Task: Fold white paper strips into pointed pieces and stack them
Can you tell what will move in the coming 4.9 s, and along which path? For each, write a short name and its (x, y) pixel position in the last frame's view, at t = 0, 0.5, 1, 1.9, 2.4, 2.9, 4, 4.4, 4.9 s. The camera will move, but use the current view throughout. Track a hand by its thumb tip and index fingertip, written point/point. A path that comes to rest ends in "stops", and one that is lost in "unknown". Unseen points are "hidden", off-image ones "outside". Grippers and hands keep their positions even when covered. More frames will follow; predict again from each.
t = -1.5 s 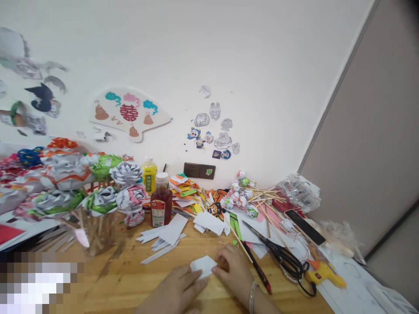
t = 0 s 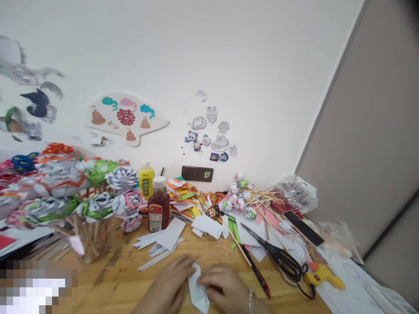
white folded paper strip: (198, 289) (193, 293) (198, 277) (198, 275) (197, 274) stops
left hand: (182, 283)/(198, 271) (178, 285)/(199, 266) (184, 280)/(196, 265) (185, 280)/(187, 285) (185, 274)/(186, 280) stops
right hand: (207, 291)/(195, 286) outside/(198, 291) (210, 280)/(204, 278) (211, 279)/(209, 281) (210, 274)/(209, 278) (209, 273)/(210, 276) (213, 280)/(206, 285) (210, 276)/(209, 276) (209, 272)/(209, 275)

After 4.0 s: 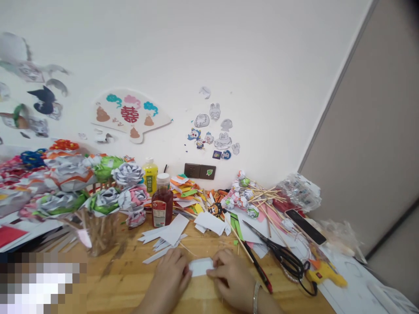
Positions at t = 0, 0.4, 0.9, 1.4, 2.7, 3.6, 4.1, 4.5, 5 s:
white folded paper strip: (201, 267) (200, 266) (200, 265) (200, 266) (201, 273) (199, 279) (200, 281) stops
left hand: (189, 269)/(188, 274) (188, 269)/(189, 276) (187, 267)/(187, 274) (187, 271)/(193, 262) (193, 276)/(201, 272) (198, 271)/(199, 281) stops
right hand: (216, 274)/(209, 278) (213, 270)/(212, 270) (212, 267)/(212, 269) (212, 267)/(210, 260) (207, 278)/(205, 270) (205, 273)/(204, 283) (203, 277)/(204, 286) (206, 271)/(208, 289) (205, 273)/(207, 287)

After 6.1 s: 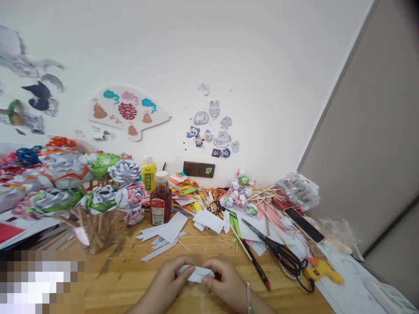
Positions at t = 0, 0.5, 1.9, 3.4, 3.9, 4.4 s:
white folded paper strip: (198, 274) (198, 273) (201, 270) (199, 268) stops
left hand: (196, 266)/(197, 274) (198, 271)/(199, 270) (195, 267)/(197, 275) (198, 264)/(195, 265) (197, 265)/(195, 266) (196, 264)/(193, 260)
right hand: (203, 278)/(200, 276) (206, 275)/(203, 271) (206, 274)/(202, 272) (210, 259)/(203, 267) (208, 264)/(203, 266) (207, 265)/(205, 264)

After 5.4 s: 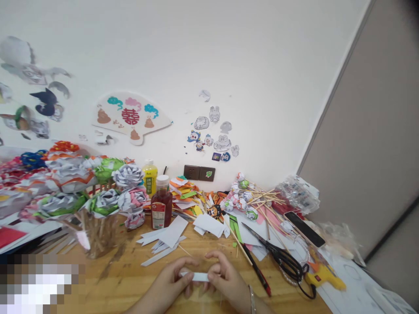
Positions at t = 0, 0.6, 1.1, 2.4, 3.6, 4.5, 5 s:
white folded paper strip: (198, 277) (199, 272) (199, 282) (155, 234) hidden hidden hidden
white rectangular paper sheet: (174, 232) (174, 232) (174, 232) (174, 232) (203, 253) (203, 288) (206, 288)
left hand: (197, 272)/(198, 269) (199, 275)/(198, 275) (204, 280)/(193, 299) (163, 238)/(160, 250) (189, 263)/(191, 253) (208, 309)/(210, 290) unknown
right hand: (208, 272)/(207, 261) (208, 268)/(207, 282) (207, 273)/(207, 293) (221, 254)/(219, 272) (220, 259)/(222, 236) (205, 283)/(206, 270) (208, 273)/(210, 278)

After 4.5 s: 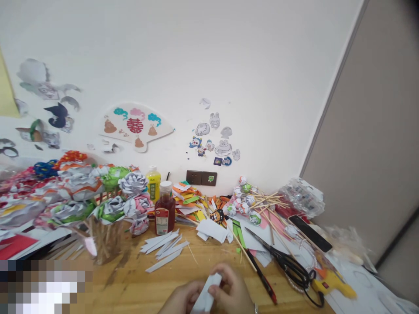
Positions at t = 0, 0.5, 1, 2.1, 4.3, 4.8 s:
white rectangular paper sheet: (207, 294) (210, 294) (212, 296) (209, 293) (209, 285) (207, 274)
right hand: (209, 289)/(210, 276) (212, 279)/(215, 285) (211, 278)/(217, 285) (211, 294)/(211, 274) (224, 260)/(214, 251) (223, 260)/(217, 255)

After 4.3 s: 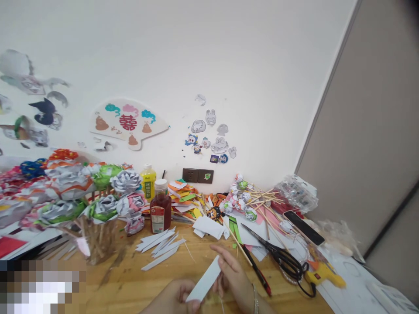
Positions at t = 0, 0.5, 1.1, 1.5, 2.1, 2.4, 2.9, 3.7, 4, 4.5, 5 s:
white rectangular paper sheet: (205, 281) (203, 271) (199, 276) (193, 281) (195, 280) (195, 282) (198, 277) (194, 273) stops
right hand: (220, 256)/(210, 248) (219, 256)/(213, 252) (206, 288)/(201, 276) outside/(195, 290) (200, 300)/(202, 296) (201, 293)/(203, 289) (204, 291)/(204, 285) (206, 294)/(202, 280) (206, 296)/(202, 278) (203, 288)/(202, 276) (202, 283)/(202, 275)

